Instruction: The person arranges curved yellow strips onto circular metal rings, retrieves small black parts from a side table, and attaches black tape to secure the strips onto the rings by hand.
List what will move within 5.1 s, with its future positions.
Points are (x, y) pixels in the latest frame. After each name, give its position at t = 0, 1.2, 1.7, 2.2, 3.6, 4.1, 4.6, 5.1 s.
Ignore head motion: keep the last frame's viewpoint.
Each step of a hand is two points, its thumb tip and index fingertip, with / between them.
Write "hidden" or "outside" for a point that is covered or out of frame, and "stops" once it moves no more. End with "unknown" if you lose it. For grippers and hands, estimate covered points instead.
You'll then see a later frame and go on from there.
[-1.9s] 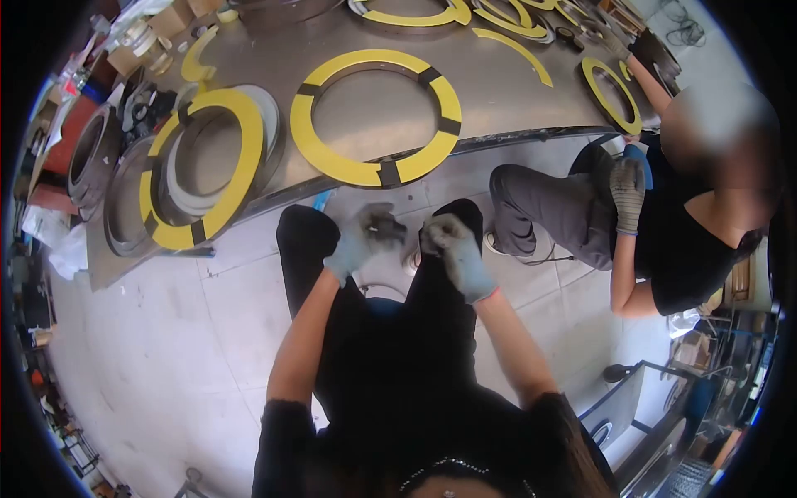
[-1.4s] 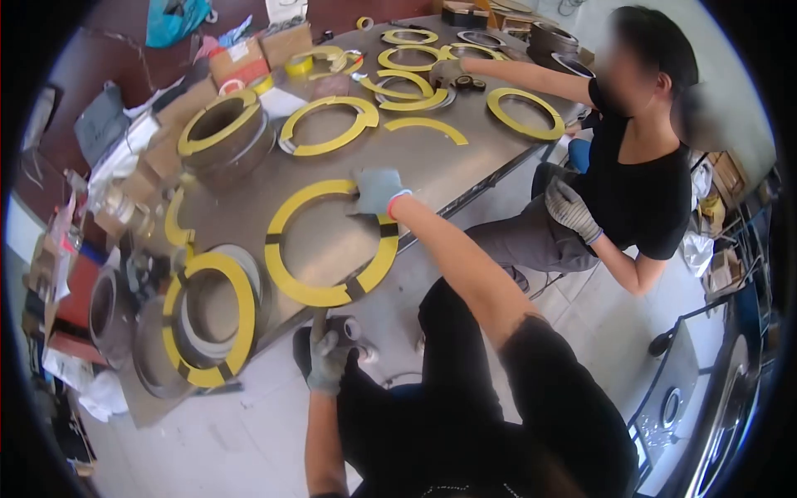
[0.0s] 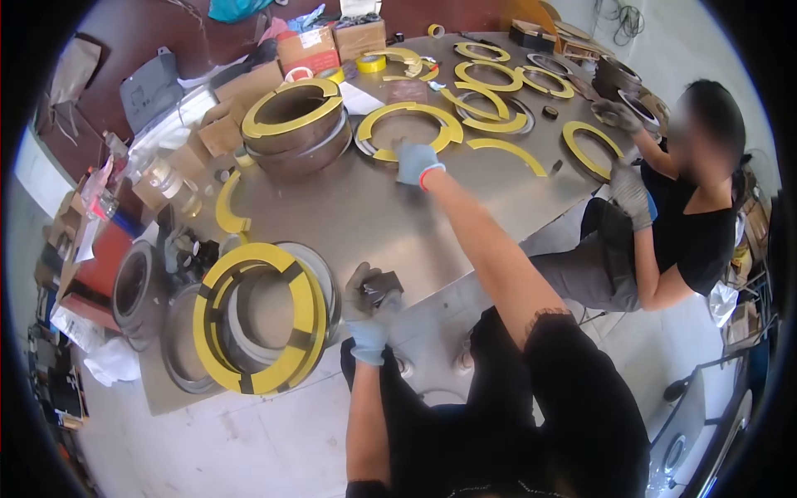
metal ring topped with yellow strips: (408, 133) (428, 239) (426, 238) (439, 259) (434, 271) (429, 271) (416, 251) (416, 251)
black tape roll: (382, 289) (442, 324) (454, 311) (456, 335) (432, 301) (447, 306) (442, 317) (434, 317)
curved yellow strip: (380, 113) (391, 196) (389, 196) (406, 212) (397, 225) (388, 228) (376, 215) (376, 210)
left hand: (397, 295)/(364, 266) (458, 330)/(430, 288) (441, 288)/(441, 282) (436, 308)/(438, 305) (418, 314)/(416, 315) (415, 316)/(402, 314) (418, 305)/(405, 300) (447, 317)/(439, 306)
right hand: (398, 167)/(400, 158) (449, 315)/(446, 303) (438, 272)/(437, 248) (472, 316)/(465, 295) (443, 324)/(438, 320) (456, 302)/(458, 314) (451, 326)/(446, 322) (470, 326)/(467, 330)

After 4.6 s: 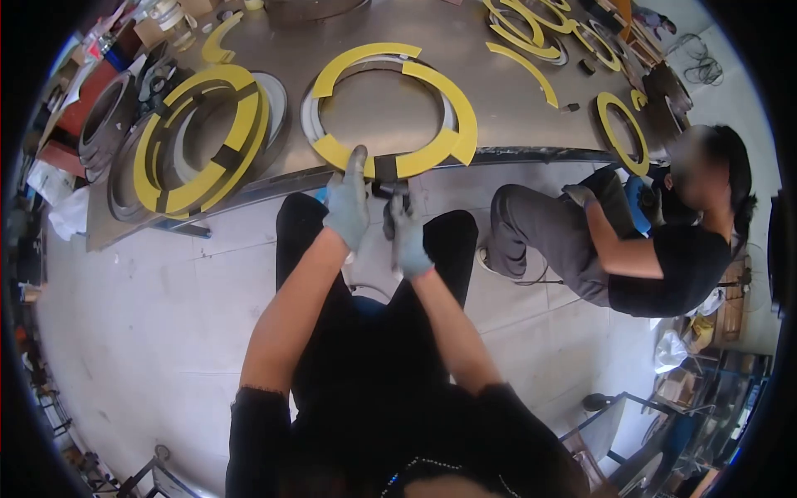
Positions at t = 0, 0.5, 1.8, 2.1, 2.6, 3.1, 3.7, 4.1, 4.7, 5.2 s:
metal ring topped with yellow strips: (387, 111) (388, 112) (387, 112) (388, 113) (379, 116) (377, 115) (368, 114) (368, 114) (369, 114) (376, 116)
black tape roll: (390, 189) (383, 188) (427, 133) (375, 150) (358, 138) (356, 146) (367, 171) (381, 209) stops
small cutting blade: hidden (410, 194) (485, 172) (441, 163) (408, 176) hidden hidden hidden hidden (411, 180)
curved yellow strip: (355, 55) (357, 52) (363, 47) (392, 49) (435, 65) (436, 65) (426, 65) (426, 65) (431, 67) (437, 70)
left hand: (368, 166)/(358, 160) (397, 193)/(393, 179) (442, 144)/(413, 107) (391, 164)/(378, 124) (371, 152)/(346, 113) (370, 169)/(337, 114) (377, 198)/(336, 123) (405, 231)/(382, 160) (380, 179)/(375, 167) (381, 180)/(370, 166)
right hand: (396, 201)/(393, 197) (417, 206)/(411, 210) (489, 159)/(471, 134) (453, 159)/(438, 131) (411, 185)/(399, 159) (395, 180)/(388, 145) (382, 185)/(381, 163) (399, 207)/(399, 193) (402, 165)/(396, 133) (408, 188)/(402, 157)

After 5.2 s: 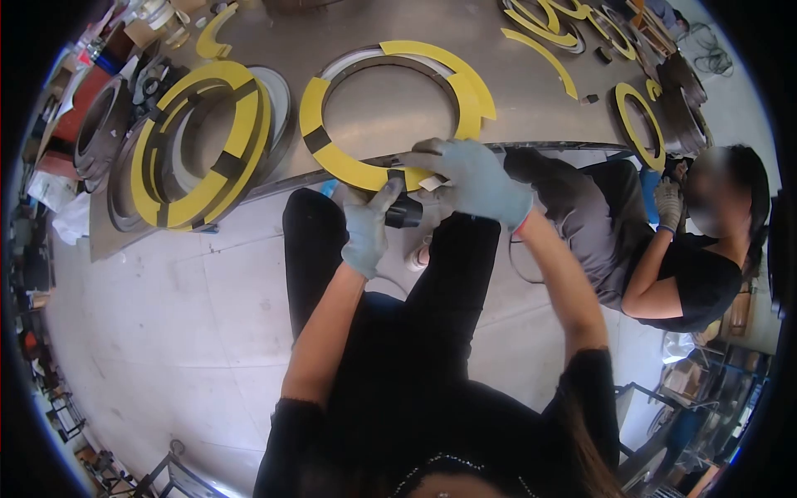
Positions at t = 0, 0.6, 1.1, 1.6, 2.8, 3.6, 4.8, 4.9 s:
black tape roll: (402, 212) (402, 204) (400, 170) (399, 231) (405, 193) (403, 220) (402, 117) (392, 135)
small cutting blade: (430, 183) hidden hidden hidden (442, 200) hidden hidden hidden
curved yellow strip: (456, 62) (466, 69) (455, 75) (456, 64) (453, 59) (453, 59) (501, 103) (477, 107)
left hand: (396, 182)/(384, 167) (397, 186)/(390, 176) (387, 189)/(372, 171) (378, 178)/(364, 161) (410, 213)/(402, 181) (398, 237)/(408, 195) (409, 127)/(387, 82) (400, 144)/(374, 98)
right hand: (426, 192)/(420, 158) (397, 203)/(393, 192) (441, 173)/(428, 181) (399, 227)/(395, 215) (448, 207)/(431, 212) (464, 189)/(467, 169) (473, 57)/(485, 59) (451, 58)/(464, 57)

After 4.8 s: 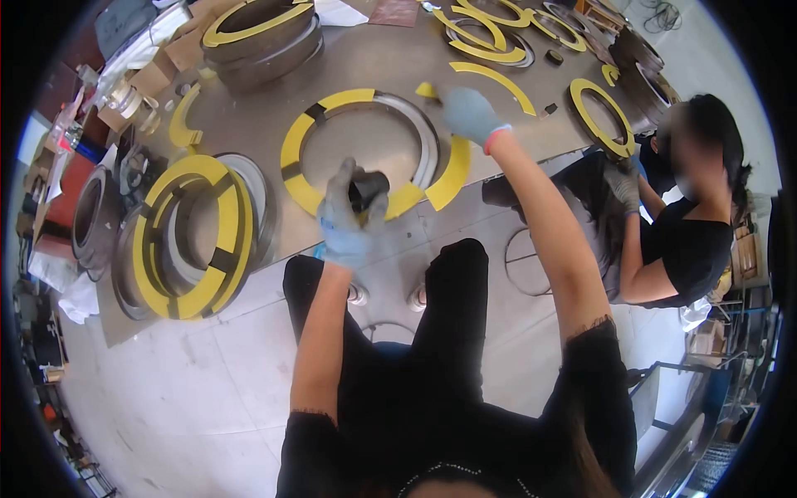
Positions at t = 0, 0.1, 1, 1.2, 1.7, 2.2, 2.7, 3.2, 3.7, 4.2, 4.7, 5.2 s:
metal ring topped with yellow strips: (360, 156) (362, 170) (364, 191) (361, 198) (360, 200) (356, 197) (361, 197) (368, 194) (372, 203) (372, 203) (369, 195) (370, 194)
black tape roll: (367, 190) (361, 210) (341, 224) (340, 220) (338, 211) (334, 208) (358, 231) (363, 228) (367, 237) (398, 276) stops
small cutting blade: hidden hidden (406, 251) hidden hidden hidden (413, 254) (415, 243) (411, 242) (407, 241) (403, 240) (423, 240)
curved yellow strip: (460, 147) (438, 156) hidden hidden hidden hidden hidden hidden hidden hidden hidden hidden
left hand: (377, 197)/(346, 161) (371, 215)/(338, 180) (353, 234)/(324, 199) (351, 230)/(324, 190) (344, 218)/(329, 182) (343, 214)/(327, 178) (369, 239)/(346, 198) (373, 238)/(352, 200) (379, 254)/(343, 206) (420, 284)/(398, 249) (398, 262)/(390, 249) (390, 254)/(378, 236)
right hand: (425, 108)/(437, 105) (404, 113)/(417, 108) (406, 261)/(394, 235) (398, 269)/(382, 255) (359, 295)/(351, 271) (364, 282)/(360, 273) (410, 259)/(401, 233) (409, 256)/(394, 232) (392, 257)/(387, 210) (418, 271)/(409, 262) (404, 245)/(393, 217) (421, 247)/(402, 227)

